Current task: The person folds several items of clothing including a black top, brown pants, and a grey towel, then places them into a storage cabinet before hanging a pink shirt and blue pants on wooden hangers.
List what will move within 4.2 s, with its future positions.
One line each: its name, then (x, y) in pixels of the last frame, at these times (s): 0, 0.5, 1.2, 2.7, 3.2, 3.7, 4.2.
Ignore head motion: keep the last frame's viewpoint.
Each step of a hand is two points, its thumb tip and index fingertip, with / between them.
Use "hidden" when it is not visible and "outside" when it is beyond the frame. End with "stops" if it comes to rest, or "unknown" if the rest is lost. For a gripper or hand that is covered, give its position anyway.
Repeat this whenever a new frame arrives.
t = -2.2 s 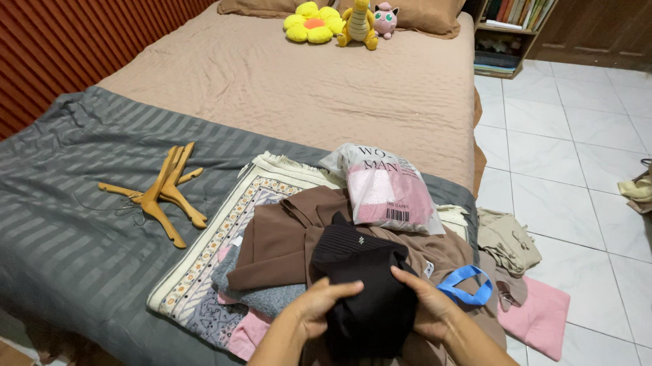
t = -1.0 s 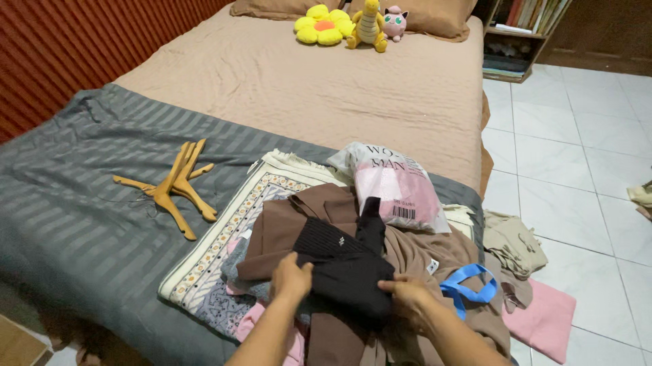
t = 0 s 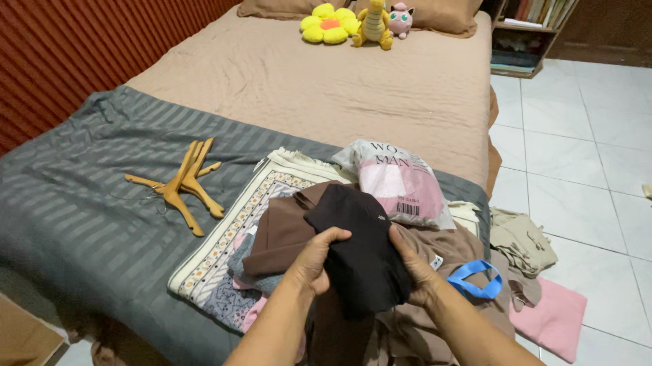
black top: (362, 252) (435, 243) outside hidden hidden hidden hidden
left hand: (348, 235)/(360, 235) (404, 200)/(434, 220) outside unknown
right hand: (393, 230)/(364, 242) (457, 222)/(433, 226) outside unknown

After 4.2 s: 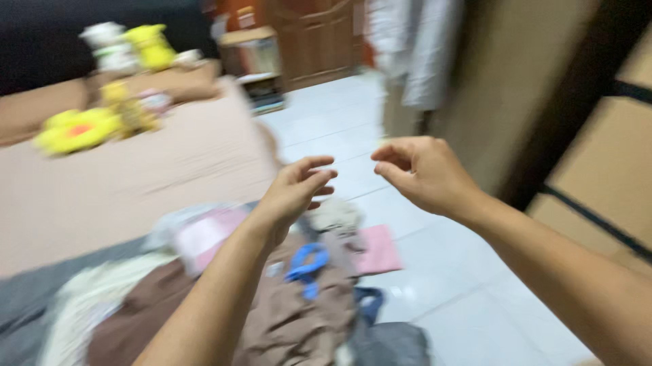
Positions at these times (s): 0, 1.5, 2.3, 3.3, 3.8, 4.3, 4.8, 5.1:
brown garment: hidden (206, 298) (254, 297) (261, 291) (251, 287) (259, 281) (281, 267) (280, 262)
left hand: (328, 176)/(333, 166) (153, 259)/(170, 257) (263, 332)/(267, 338) (250, 315)/(219, 314) (219, 293)/(237, 290) (293, 295)/(289, 282) (244, 281)/(227, 236) (240, 306)/(235, 288)
right hand: (379, 167)/(377, 159) (206, 273)/(191, 269) (298, 343)/(265, 295) (292, 295)/(277, 281) (281, 311)/(254, 295) (272, 260)/(279, 272) (279, 250)/(269, 239) (278, 232)/(267, 232)

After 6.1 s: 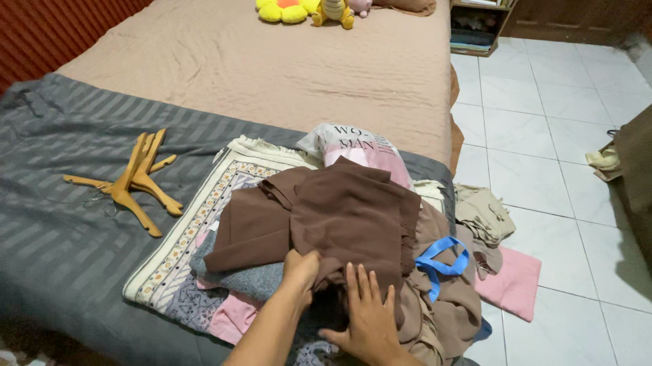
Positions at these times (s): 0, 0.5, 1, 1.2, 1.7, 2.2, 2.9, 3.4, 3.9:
brown garment: (351, 224) (367, 226) (395, 282) (390, 289) (389, 282) (395, 277) (393, 278) (381, 265) (377, 270)
left hand: (321, 251)/(325, 244) (306, 276)/(323, 249) (336, 294)/(342, 294) (335, 304)/(332, 301) (341, 283)/(344, 286) (334, 284)/(337, 265) (322, 255)/(318, 256) (316, 267)/(295, 254) (375, 261)/(373, 284)
right hand: (327, 332)/(351, 260) (436, 251)/(425, 234) (453, 296)/(442, 287) (442, 311)/(442, 290) (446, 292)/(453, 269) (443, 326)/(440, 292) (463, 257)/(455, 260) (452, 271)/(448, 267) (440, 288)/(437, 294)

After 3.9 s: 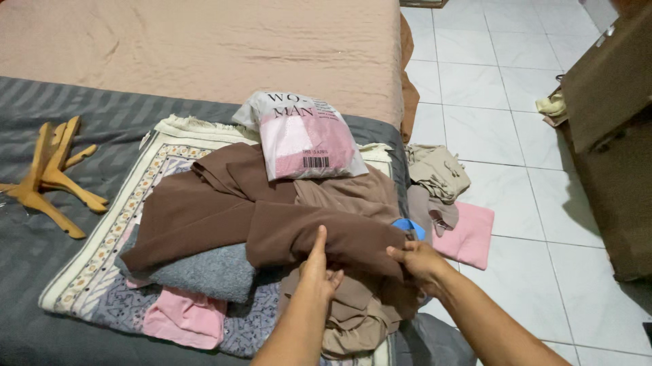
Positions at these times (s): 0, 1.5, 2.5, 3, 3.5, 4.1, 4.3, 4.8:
brown garment: (326, 240) outside hidden hidden hidden hidden hidden hidden
left hand: (321, 231)/(324, 254) outside unknown
right hand: (388, 249)/(387, 255) outside unknown

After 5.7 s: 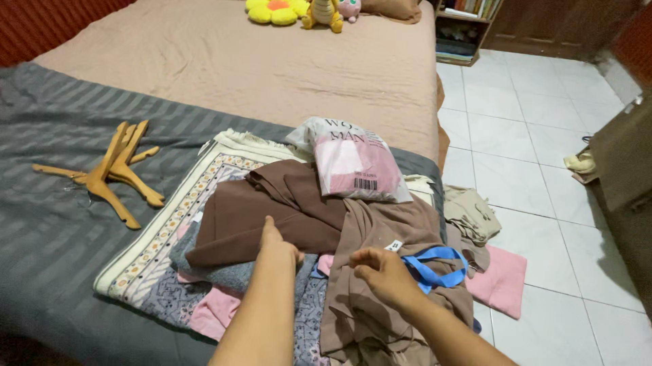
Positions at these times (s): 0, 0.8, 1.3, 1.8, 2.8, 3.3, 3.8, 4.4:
brown pants: (267, 213) (277, 226) (261, 222) (233, 174) (337, 225) (317, 237) (264, 228) (258, 228)
left hand: (272, 220)/(287, 248) (295, 234)/(297, 231) (212, 203)/(234, 186) (145, 124)/(171, 121) (239, 250)/(226, 252) (231, 237)/(207, 230) (183, 248)/(220, 241) (211, 271)/(175, 277)
right hand: (358, 273)/(354, 265) (363, 252)/(349, 264) (358, 238)/(350, 241) (414, 163)/(398, 151) (429, 243)/(417, 248) (413, 249)/(428, 251) (249, 286)/(233, 244) (322, 248)/(343, 244)

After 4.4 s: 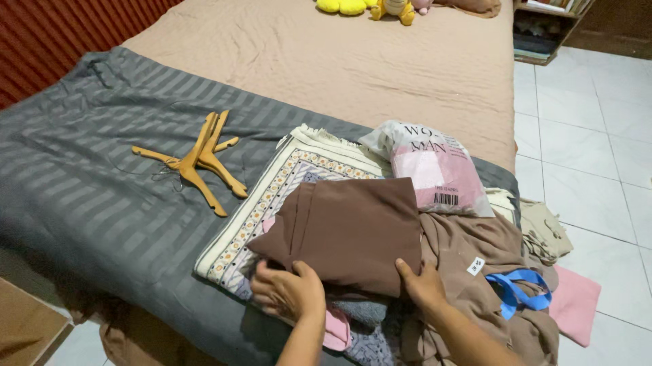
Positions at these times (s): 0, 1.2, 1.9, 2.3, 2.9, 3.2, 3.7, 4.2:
brown pants: (346, 234) (326, 241) (378, 250) (647, 271) hidden hidden hidden hidden
left hand: (297, 268)/(266, 268) (307, 259)/(284, 255) (353, 229)/(370, 239) (643, 253)/(624, 229) unknown
right hand: (400, 260)/(417, 257) (352, 249)/(369, 232) (407, 244)/(385, 245) outside unknown

